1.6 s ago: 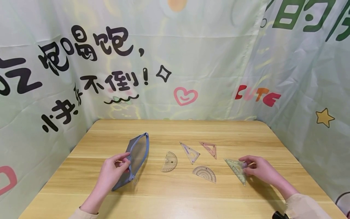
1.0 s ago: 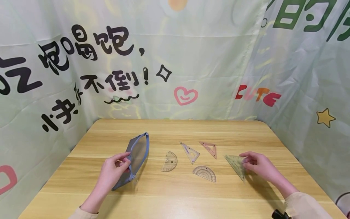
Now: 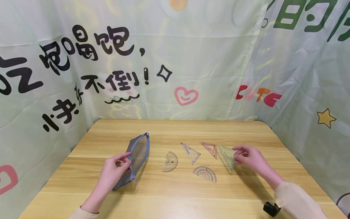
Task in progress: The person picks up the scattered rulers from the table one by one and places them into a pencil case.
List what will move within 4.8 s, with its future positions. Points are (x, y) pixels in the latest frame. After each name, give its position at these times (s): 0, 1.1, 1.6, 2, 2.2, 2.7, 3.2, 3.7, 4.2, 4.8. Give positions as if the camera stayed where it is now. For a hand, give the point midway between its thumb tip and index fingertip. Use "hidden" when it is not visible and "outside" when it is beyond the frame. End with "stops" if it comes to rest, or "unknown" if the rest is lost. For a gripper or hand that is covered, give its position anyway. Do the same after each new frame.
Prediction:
green triangle ruler: (227, 156) (205, 147) (193, 143) (186, 144) (182, 144) (171, 143) (160, 145) (152, 146) (147, 148) (143, 153)
right hand: (237, 154) (214, 143) (202, 141) (194, 141) (190, 141) (178, 140) (167, 141) (160, 142) (156, 143) (154, 146)

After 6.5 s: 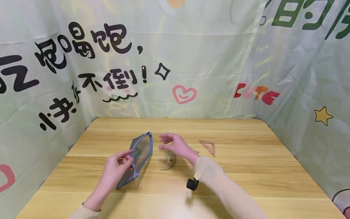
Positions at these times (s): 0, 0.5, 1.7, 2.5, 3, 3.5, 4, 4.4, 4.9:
right hand: (161, 142) (169, 143) (188, 142) (200, 141) (206, 140) (209, 142) (211, 145) stops

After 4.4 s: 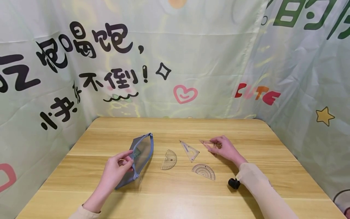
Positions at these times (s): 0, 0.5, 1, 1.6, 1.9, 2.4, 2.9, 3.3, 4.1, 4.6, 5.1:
pink triangle ruler: (209, 146) (209, 146) (207, 144) (206, 144) (206, 145) (206, 144) (204, 143) (200, 140) (195, 140) (189, 140) (183, 139)
right hand: (213, 146) (213, 146) (211, 144) (212, 143) (213, 142) (213, 141) (210, 138) (208, 137) (203, 138) (197, 137) (190, 137)

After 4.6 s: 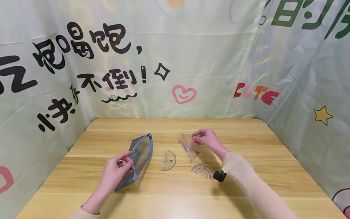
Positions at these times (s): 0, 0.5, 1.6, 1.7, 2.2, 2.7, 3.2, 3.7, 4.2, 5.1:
pink triangle ruler: (188, 140) (183, 139) (169, 142) (168, 142) (163, 144) (157, 145) (151, 146) (147, 148) (143, 149) (143, 151)
right hand: (196, 138) (190, 137) (177, 139) (176, 139) (170, 142) (164, 142) (159, 143) (154, 145) stops

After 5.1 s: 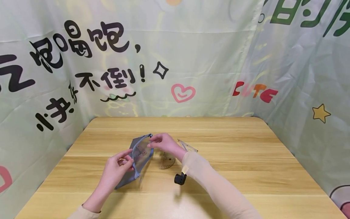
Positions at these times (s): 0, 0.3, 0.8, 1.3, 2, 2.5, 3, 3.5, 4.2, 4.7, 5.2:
right hand: (151, 144) (152, 144) (157, 143) (166, 141) (178, 142) (186, 144) (190, 146) (191, 148) (191, 153) stops

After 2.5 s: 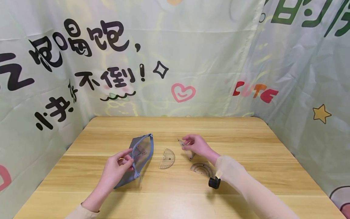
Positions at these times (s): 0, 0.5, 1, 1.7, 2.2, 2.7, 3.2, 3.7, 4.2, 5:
pale purple triangle ruler: (188, 150) (188, 150) (188, 150) (188, 150) (188, 150) (186, 150) (185, 151) (185, 152) (182, 152) (177, 154)
right hand: (186, 144) (190, 146) (191, 148) (191, 152) (192, 152) (190, 151) (192, 151) (192, 151) (191, 150) (186, 151)

